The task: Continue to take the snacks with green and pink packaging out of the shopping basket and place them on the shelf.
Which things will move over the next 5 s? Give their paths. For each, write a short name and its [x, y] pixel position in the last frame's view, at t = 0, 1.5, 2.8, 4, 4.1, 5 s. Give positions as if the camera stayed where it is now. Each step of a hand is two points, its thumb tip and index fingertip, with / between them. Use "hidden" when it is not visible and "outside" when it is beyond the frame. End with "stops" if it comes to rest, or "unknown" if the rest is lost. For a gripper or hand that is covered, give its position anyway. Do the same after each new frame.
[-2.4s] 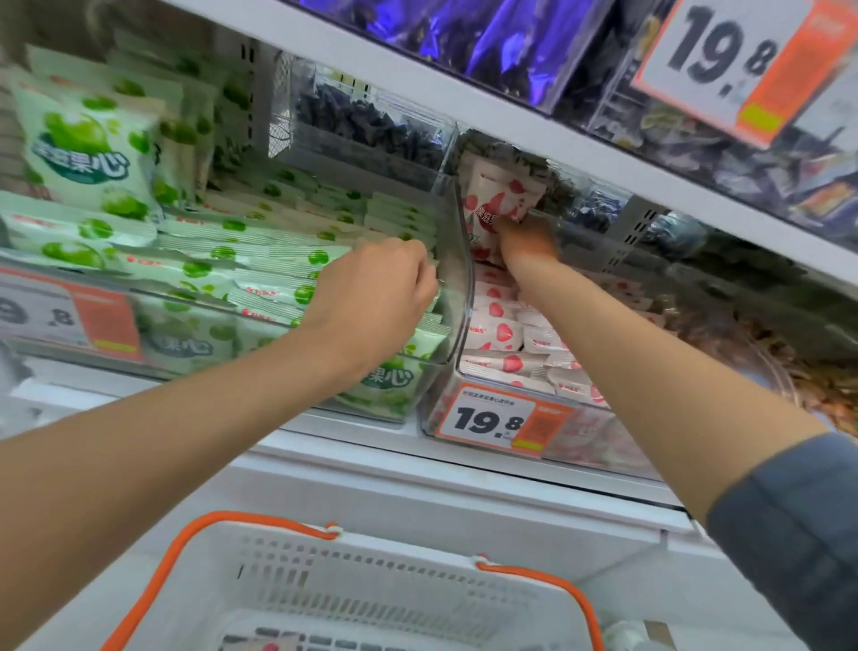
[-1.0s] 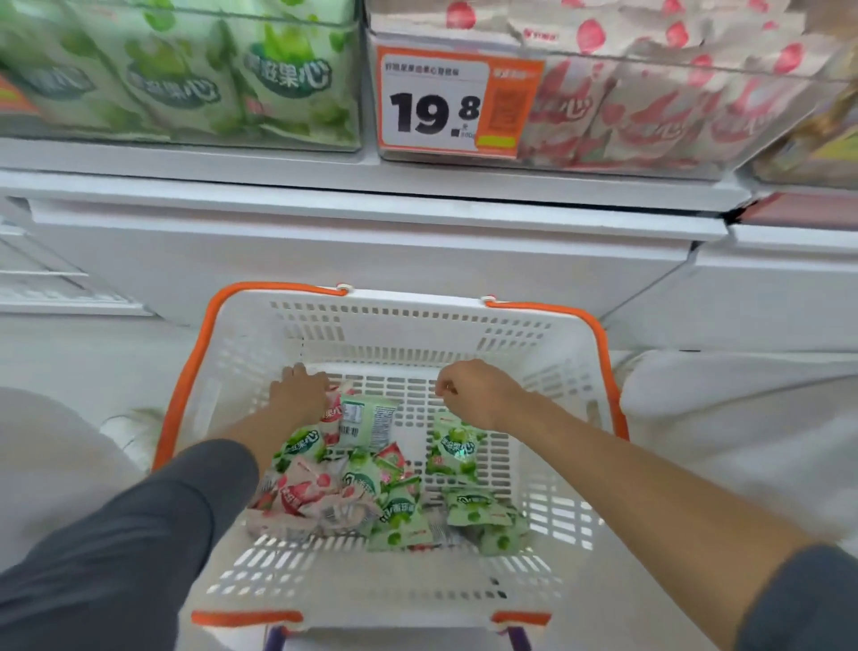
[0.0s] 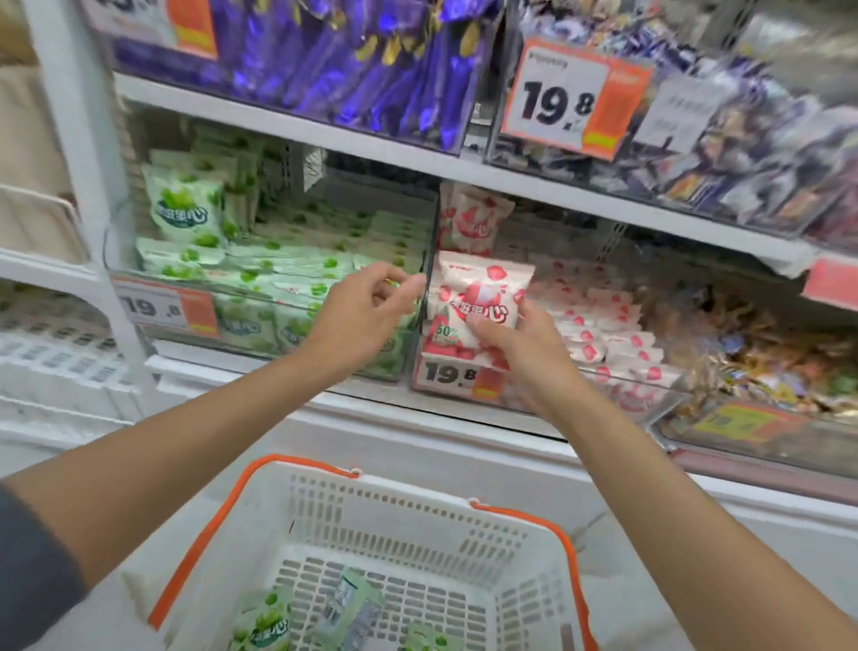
pink snack packet: [479, 303] [469, 221] hidden [452, 233] [452, 233] hidden
pink snack packet: outside outside outside [505, 254] [490, 232] [475, 233]
left hand: [423, 280]/[416, 294] [408, 259]/[413, 264] [276, 627]/[290, 610] [414, 220]/[411, 244] [421, 222]/[421, 230] [431, 219]/[450, 197]
right hand: [467, 322]/[475, 305] [479, 211]/[498, 212] [418, 605]/[413, 621] [528, 240]/[519, 261] [515, 215]/[503, 240] [472, 217]/[488, 218]

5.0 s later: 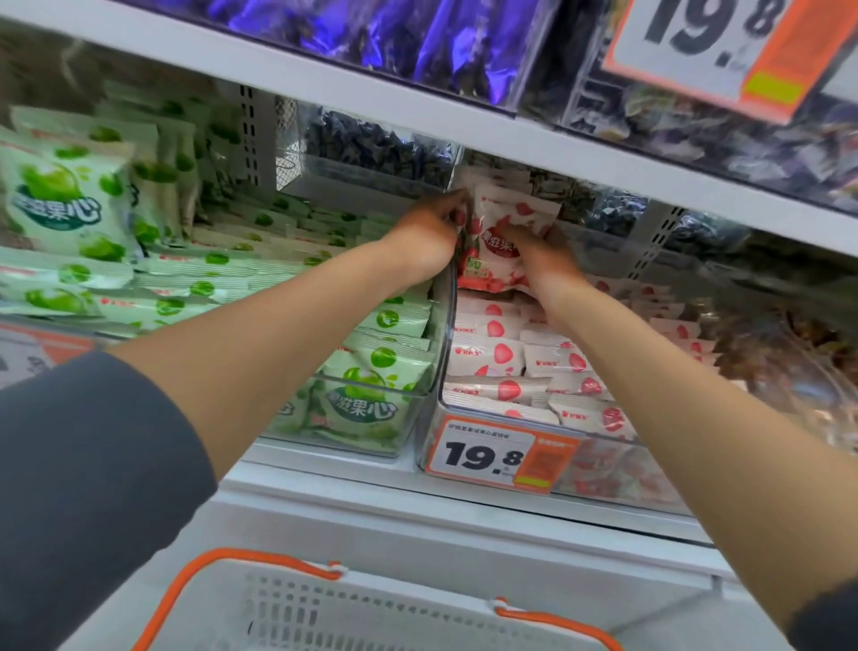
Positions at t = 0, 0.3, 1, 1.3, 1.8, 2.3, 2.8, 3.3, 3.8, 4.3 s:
pink snack packet: [504, 240] [503, 244] [501, 233] [490, 253] [490, 239] [499, 246] [506, 257] stops
left hand: [444, 222]/[469, 192] [451, 235]/[481, 203] [451, 223]/[473, 217] [460, 225]/[478, 220] [468, 224]/[456, 214] [464, 227]/[459, 224] [434, 322]/[446, 335] outside outside [344, 614]/[353, 615]
right hand: [501, 219]/[517, 221] [496, 228]/[518, 222] [497, 220]/[516, 212] [492, 228]/[510, 229] [496, 227]/[525, 210] [516, 254]/[525, 257] [515, 347]/[504, 331] outside outside outside/[390, 626]

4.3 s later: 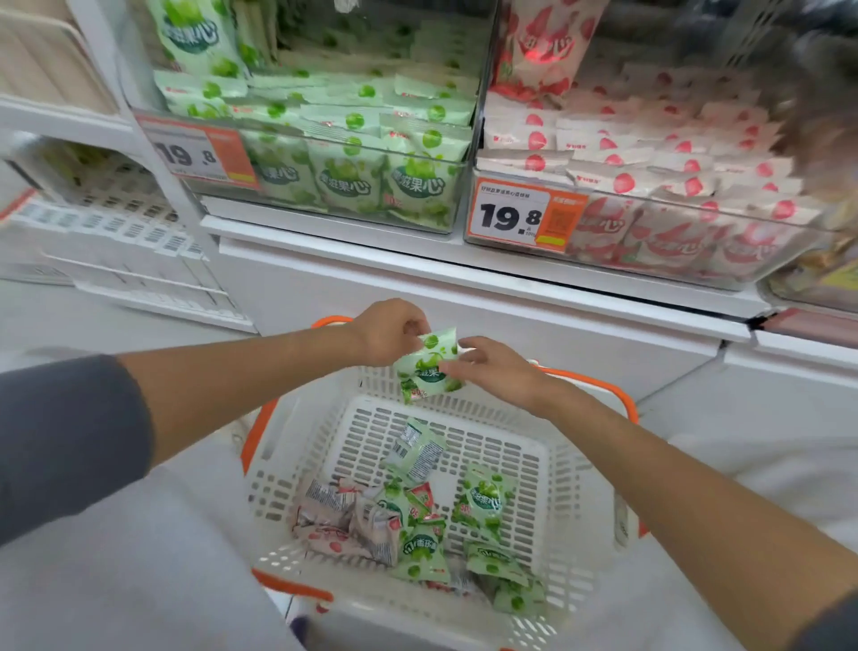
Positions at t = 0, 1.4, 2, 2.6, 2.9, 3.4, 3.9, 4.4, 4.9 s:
green snack packet: [429, 366] [244, 4] [207, 47] [204, 46] [188, 45] stops
green snack packet: [484, 499] [484, 499] [484, 499] [484, 499] [484, 499] [484, 499] [480, 499] [451, 388] [323, 169]
left hand: [418, 341]/[424, 344] outside/[180, 26] [153, 86]/[147, 31] [180, 76]/[185, 57] [361, 183]/[354, 172] [420, 382]/[423, 378] [417, 389]/[420, 391] [416, 314]/[411, 314] [307, 98]/[288, 174]
right hand: [441, 366]/[448, 354] [253, 25]/[284, 57] [217, 48]/[239, 42] [251, 53]/[256, 36] [391, 118]/[380, 103] [499, 452]/[497, 459] [506, 502]/[503, 463] [464, 379]/[476, 380] [352, 144]/[371, 172]

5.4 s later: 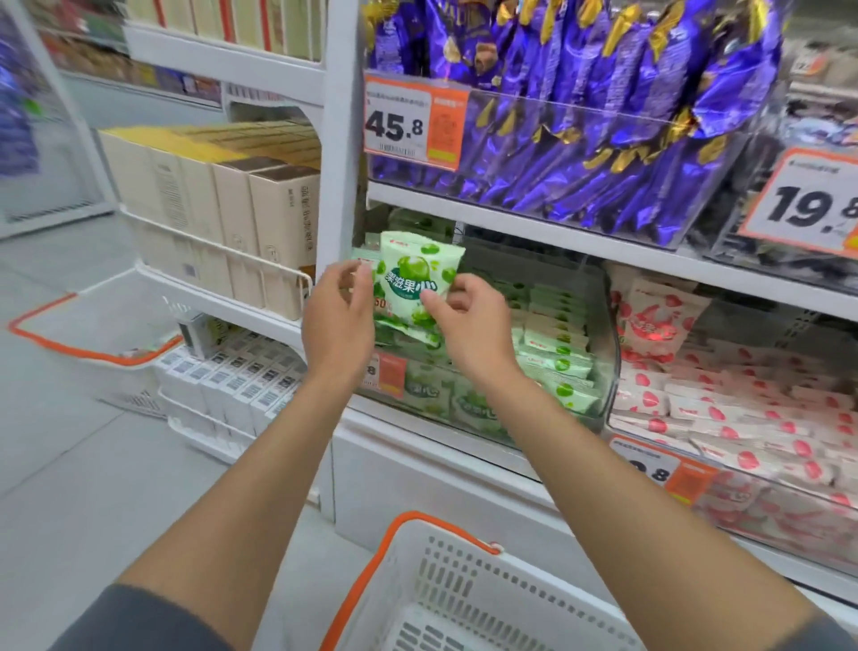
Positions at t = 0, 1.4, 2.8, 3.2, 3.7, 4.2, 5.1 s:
green snack packet: [414, 285] [380, 300] stops
green snack packet: outside outside [497, 487] [493, 419] [475, 358] [471, 328] [481, 244]
left hand: [360, 265]/[370, 273] [509, 566]/[506, 564] [504, 463]/[479, 481] [478, 381]/[485, 399] [470, 349]/[469, 353] [465, 335]/[448, 350] [361, 295]/[353, 302]
right hand: [422, 288]/[438, 298] [564, 584]/[545, 580] [503, 449]/[491, 463] [501, 406]/[498, 409] [498, 359]/[496, 365] [494, 337]/[495, 337] [483, 260]/[497, 248]

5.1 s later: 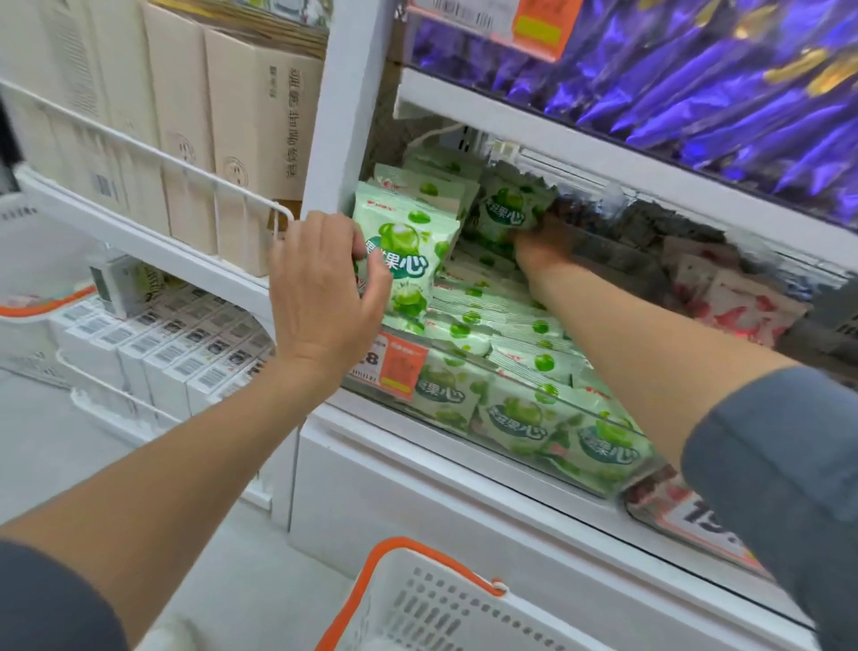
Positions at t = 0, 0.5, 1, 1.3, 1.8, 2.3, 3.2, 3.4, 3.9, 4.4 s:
green snack packet: [511, 207] [506, 202] [530, 195] [506, 210] [507, 219] [507, 219] [507, 219] [507, 219] [507, 219] hidden
green snack packet: outside outside outside outside outside outside [540, 596] [549, 585] [578, 430] [515, 197]
left hand: [368, 246]/[354, 256] [364, 248]/[353, 258] [362, 250]/[354, 258] [362, 251]/[354, 259] [371, 270]/[355, 279] [457, 585]/[442, 585] [534, 605]/[504, 599] [538, 581]/[527, 563] [518, 339]/[508, 339] [386, 248]/[380, 254]
right hand: [513, 228]/[528, 216] [511, 225]/[532, 206] [520, 215]/[564, 196] [500, 222]/[538, 203] [533, 255]/[539, 227] [509, 633]/[492, 621] [572, 636]/[554, 610] [587, 616]/[592, 550] [583, 431]/[606, 417] [529, 200]/[546, 197]

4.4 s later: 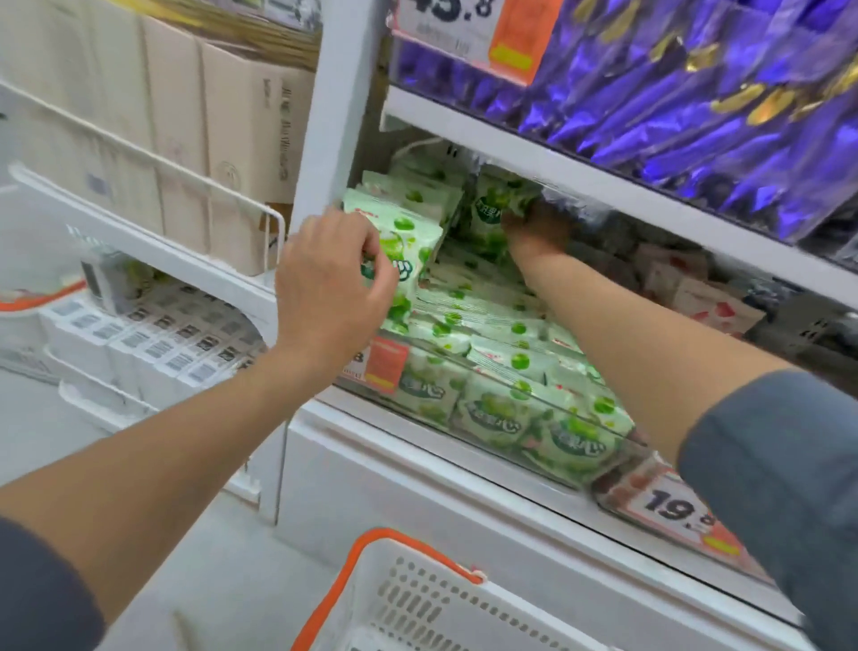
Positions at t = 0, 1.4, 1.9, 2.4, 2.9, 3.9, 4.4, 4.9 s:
green snack packet: [499, 204] [491, 214] stops
pink snack packet: outside outside outside outside outside [790, 372] [718, 347] [719, 344]
left hand: [373, 252]/[367, 257] [422, 285]/[378, 247] [497, 350]/[478, 355] outside outside [716, 366]/[673, 332] [670, 361]/[671, 333] [686, 372]/[675, 342]
right hand: [512, 207]/[529, 205] [492, 232]/[502, 217] [542, 289]/[527, 273] outside outside [788, 387]/[775, 382] [715, 353]/[694, 352] [706, 360]/[693, 340]

